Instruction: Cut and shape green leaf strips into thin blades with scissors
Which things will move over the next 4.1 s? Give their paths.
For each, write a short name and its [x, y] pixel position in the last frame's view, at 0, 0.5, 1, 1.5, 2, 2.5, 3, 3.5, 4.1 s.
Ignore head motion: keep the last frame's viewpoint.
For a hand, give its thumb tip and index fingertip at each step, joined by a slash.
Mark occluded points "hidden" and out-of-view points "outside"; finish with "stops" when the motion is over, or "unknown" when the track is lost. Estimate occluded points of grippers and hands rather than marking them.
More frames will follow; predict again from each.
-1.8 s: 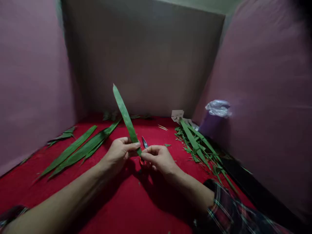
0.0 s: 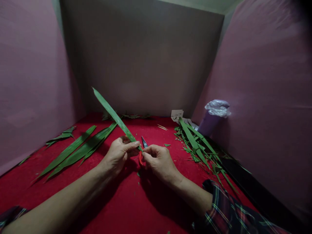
long folded green leaf: [116, 118] [113, 116] [119, 118] [115, 121] [113, 123] [121, 119] [122, 117] [119, 114] [124, 117]
left hand: [141, 143]/[135, 139] [144, 149]/[141, 147] [144, 151]/[141, 147] [142, 155]/[140, 147] [140, 149]/[141, 144] [142, 147]/[139, 148] stops

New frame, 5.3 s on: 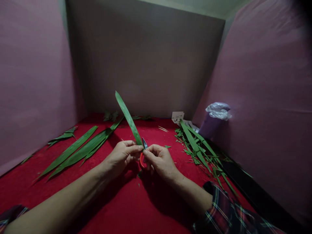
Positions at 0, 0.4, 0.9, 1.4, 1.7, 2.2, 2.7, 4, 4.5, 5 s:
long folded green leaf: [130, 120] [134, 119] [143, 127] [148, 134] [150, 134] [153, 135] [154, 133] [138, 121] [131, 119] [132, 119]
scissors with red and yellow handles: [145, 153] [145, 153] [145, 153] [145, 153] [145, 153] [145, 153] [145, 153] [147, 154] [152, 147] [141, 155]
left hand: [144, 147]/[139, 150] [142, 144]/[138, 146] [146, 151]/[138, 153] [147, 157]/[139, 158] [147, 150]/[143, 155] [149, 152]/[146, 154] [150, 152]/[149, 151] [137, 142]/[133, 140] [132, 139]/[128, 136] [131, 139]/[128, 135]
right hand: [143, 150]/[145, 158] [140, 153]/[143, 161] [148, 142]/[148, 149] [147, 145]/[149, 151] [147, 144]/[149, 149] [149, 142]/[153, 148] [148, 144]/[153, 149] [150, 149]/[152, 151] [157, 150]/[157, 150] [147, 159]/[147, 160]

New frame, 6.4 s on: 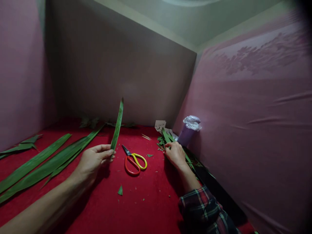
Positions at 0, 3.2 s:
bunch of green leaf scraps: [178, 150] [176, 137]
left hand: [114, 153]/[111, 148] [115, 160]/[109, 152]
right hand: [166, 146]/[167, 145] [172, 149]/[172, 151]

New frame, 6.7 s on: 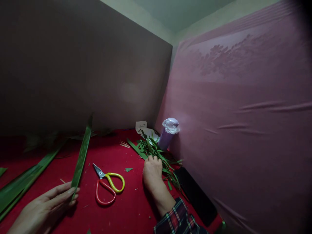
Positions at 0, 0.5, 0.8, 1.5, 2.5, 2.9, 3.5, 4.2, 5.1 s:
long folded green leaf: [82, 156] [82, 159] [83, 158] [80, 157] [82, 152] [93, 154] [46, 144] [57, 149] [66, 145]
bunch of green leaf scraps: [158, 159] [156, 160] [160, 160] [158, 156] [152, 162] stops
left hand: [76, 196]/[72, 185] [77, 194]/[73, 185] [76, 194]/[73, 185] [77, 194]/[71, 186] [78, 190]/[74, 184] [83, 193]/[80, 191] [60, 184]/[52, 184] [66, 185]/[61, 185] [72, 185]/[66, 185]
right hand: [147, 165]/[147, 165] [148, 164]/[147, 163] [155, 159]/[155, 159] [160, 158]/[159, 157] [140, 157]/[138, 158] [124, 160]/[126, 156] [125, 150]/[127, 146] [122, 150]/[124, 145] [99, 196]/[87, 195]

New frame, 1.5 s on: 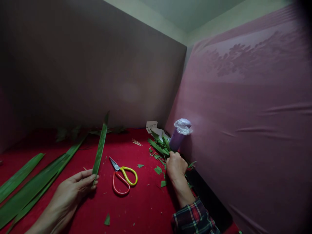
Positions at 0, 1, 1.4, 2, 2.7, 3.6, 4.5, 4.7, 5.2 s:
long folded green leaf: [101, 148] [102, 144] [112, 147] [76, 135] [83, 140] [91, 137] [98, 136] stops
left hand: [98, 180]/[93, 173] [100, 176]/[96, 171] [104, 179]/[101, 178] [87, 169]/[80, 168] [91, 170]/[86, 170] [97, 171]/[91, 171] [99, 173]/[95, 173] stops
right hand: [171, 157]/[170, 156] [152, 153]/[150, 155] [137, 155]/[139, 152] [138, 147]/[139, 143] [135, 146]/[136, 142] [118, 183]/[109, 181] [119, 184]/[114, 186] [121, 181]/[117, 184] [118, 186]/[112, 188]

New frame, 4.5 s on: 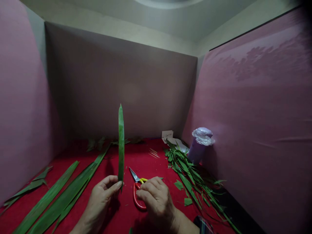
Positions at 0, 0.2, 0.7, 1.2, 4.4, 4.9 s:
right hand: [142, 195]/[137, 196] [143, 191]/[139, 195] [141, 197]/[135, 198] [133, 206]/[132, 212] [143, 136]/[144, 135] [142, 141]/[143, 139]

